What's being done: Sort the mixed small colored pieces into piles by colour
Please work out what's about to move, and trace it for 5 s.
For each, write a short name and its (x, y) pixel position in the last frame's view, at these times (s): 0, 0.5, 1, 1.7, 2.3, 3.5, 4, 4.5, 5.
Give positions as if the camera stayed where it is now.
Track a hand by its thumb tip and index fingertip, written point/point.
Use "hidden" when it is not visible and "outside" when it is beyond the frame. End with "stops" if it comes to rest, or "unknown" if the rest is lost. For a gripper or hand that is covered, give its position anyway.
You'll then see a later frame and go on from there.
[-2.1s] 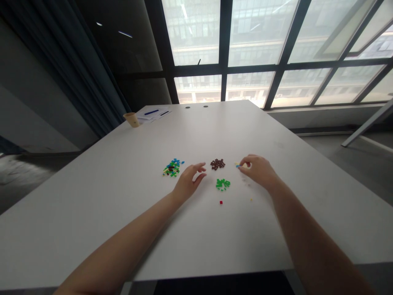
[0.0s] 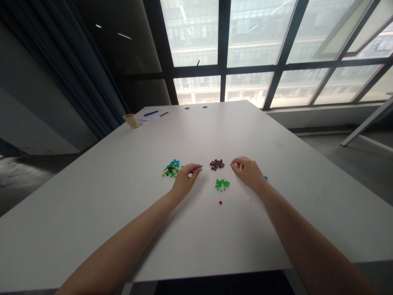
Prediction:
small blue piece: (201, 168) (208, 174) (210, 177) (267, 176) hidden hidden hidden hidden hidden
small blue piece: hidden (183, 166) (183, 166) (183, 166) (183, 166) (212, 180) (213, 179) (217, 173) (268, 176)
left hand: (200, 169)/(202, 168) (206, 178)/(207, 173) (208, 179)/(204, 177) (206, 174)/(203, 170) (171, 162)/(176, 160) (210, 182)/(213, 181) (211, 182)/(213, 179) (210, 181)/(212, 177) (204, 178)/(207, 177)
right hand: (233, 164)/(231, 167) (217, 177)/(215, 174) (213, 179)/(212, 180) (270, 178)/(271, 178) (268, 168)/(264, 170) (216, 181)/(214, 182) (216, 179)/(215, 181) (221, 173)/(219, 175) (272, 179)/(272, 178)

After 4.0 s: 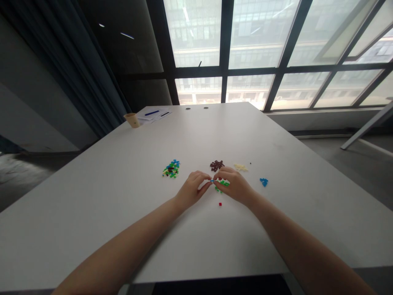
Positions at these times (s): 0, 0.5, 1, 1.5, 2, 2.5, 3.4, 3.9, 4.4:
small blue piece: (212, 181) (217, 176) (268, 179) (266, 184) hidden hidden hidden hidden hidden
small blue piece: hidden hidden hidden hidden hidden hidden (204, 174) (209, 180) (209, 180)
left hand: (210, 184)/(213, 181) (210, 184)/(211, 179) (203, 181)/(206, 179) (179, 165)/(182, 164) (177, 168)/(177, 167) (179, 169)/(180, 166) (202, 178)/(203, 171) (206, 183)/(209, 178) (206, 184)/(208, 178)
right hand: (216, 182)/(215, 183) (221, 176)/(219, 178) (272, 182)/(272, 182) (273, 186)/(268, 186) (258, 165)/(259, 168) (249, 164)/(249, 167) (221, 176)/(219, 177) (212, 183)/(211, 180) (212, 183)/(210, 183)

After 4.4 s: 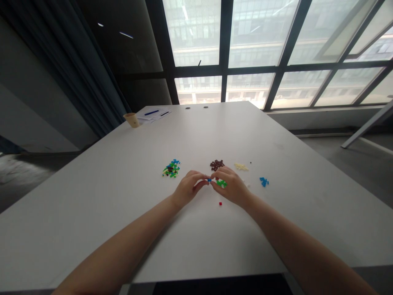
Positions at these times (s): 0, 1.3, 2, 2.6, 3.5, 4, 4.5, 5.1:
small blue piece: (209, 179) (264, 176) (262, 177) (264, 178) hidden hidden hidden hidden
small blue piece: hidden hidden hidden hidden (177, 164) (187, 167) (201, 172) (210, 181)
left hand: (206, 184)/(208, 178) (189, 169)/(189, 165) (190, 170)/(190, 166) (189, 170)/(190, 166) (172, 164)/(174, 165) (179, 170)/(181, 171) (200, 174)/(202, 171) (205, 184)/(208, 180)
right hand: (212, 182)/(210, 182) (267, 178)/(265, 176) (267, 179)/(264, 178) (269, 175)/(266, 175) (268, 169)/(261, 170) (256, 167)/(250, 169) (229, 172)/(224, 172) (213, 183)/(212, 182)

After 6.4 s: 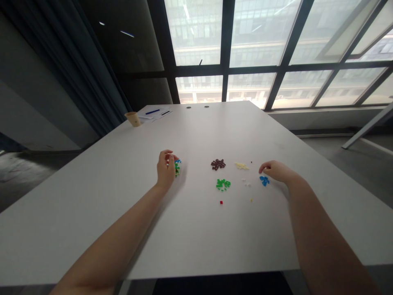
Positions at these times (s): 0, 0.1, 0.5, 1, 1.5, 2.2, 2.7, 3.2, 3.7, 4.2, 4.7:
small blue piece: hidden hidden hidden hidden hidden (206, 172) (212, 176) (213, 175) (222, 170) (266, 176) (266, 179)
left hand: (172, 156)/(173, 152) (171, 157)/(174, 154) (181, 165)/(184, 164) (180, 165)/(180, 164) (179, 164)/(180, 165) (207, 171)/(204, 170) (211, 175)/(208, 173) (213, 175)/(208, 172) (210, 173)/(205, 170) (206, 173)/(202, 170) (192, 164)/(189, 162)
right hand: (266, 172)/(260, 175) (265, 170)/(259, 172) (257, 168)/(251, 170) (255, 167)/(248, 169) (254, 167)/(248, 168) (218, 176)/(214, 172) (215, 176)/(214, 177) (215, 176)/(214, 176) (226, 171)/(223, 171) (269, 176)/(266, 175) (273, 176)/(265, 177)

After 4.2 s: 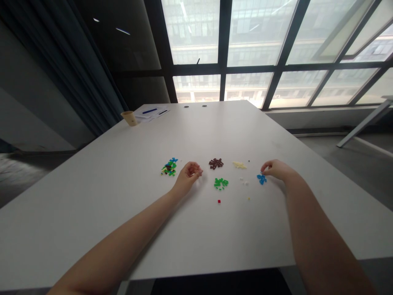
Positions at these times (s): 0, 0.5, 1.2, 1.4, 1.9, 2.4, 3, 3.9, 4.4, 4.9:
small blue piece: hidden hidden hidden hidden (202, 171) (206, 173) (209, 176) (258, 176) hidden hidden
left hand: (203, 171)/(199, 168) (189, 163)/(186, 161) (176, 165)/(177, 165) (176, 165)/(177, 167) (203, 171)/(203, 169) (208, 175)/(207, 173) (210, 178)/(213, 177) (209, 177)/(208, 173) (185, 160)/(183, 157) (168, 164)/(173, 161)
right hand: (265, 174)/(262, 173) (269, 174)/(261, 175) (257, 168)/(251, 170) (256, 168)/(251, 169) (240, 166)/(235, 169) (231, 171)/(225, 173) (213, 180)/(208, 176) (259, 179)/(256, 176) (254, 178)/(255, 176) (250, 171)/(251, 172)

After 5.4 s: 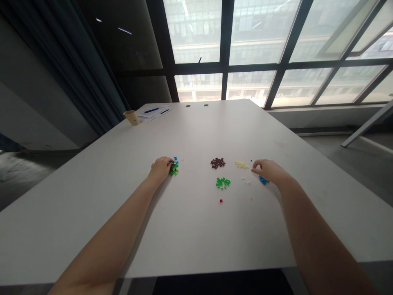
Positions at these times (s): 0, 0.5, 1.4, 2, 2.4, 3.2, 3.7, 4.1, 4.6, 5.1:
small green piece: hidden hidden (209, 173) (212, 177) (232, 177) (228, 184) (227, 184) (227, 184) hidden hidden
small green piece: hidden hidden hidden hidden hidden hidden hidden hidden (204, 173) (212, 174)
left hand: (171, 164)/(175, 164) (173, 164)/(174, 166) (208, 171)/(209, 171) (211, 175)/(215, 175) (200, 165)/(200, 165) (172, 159)/(177, 157) (178, 165)/(176, 164) (178, 166)/(178, 166) (204, 172)/(204, 172) (211, 175)/(211, 175)
right hand: (253, 170)/(254, 171) (252, 169)/(253, 170) (227, 166)/(224, 166) (215, 180)/(209, 177) (234, 179)/(230, 176) (232, 182)/(230, 183) (231, 175)/(229, 177) (230, 175)/(230, 176) (222, 175)/(221, 174) (216, 175)/(213, 174)

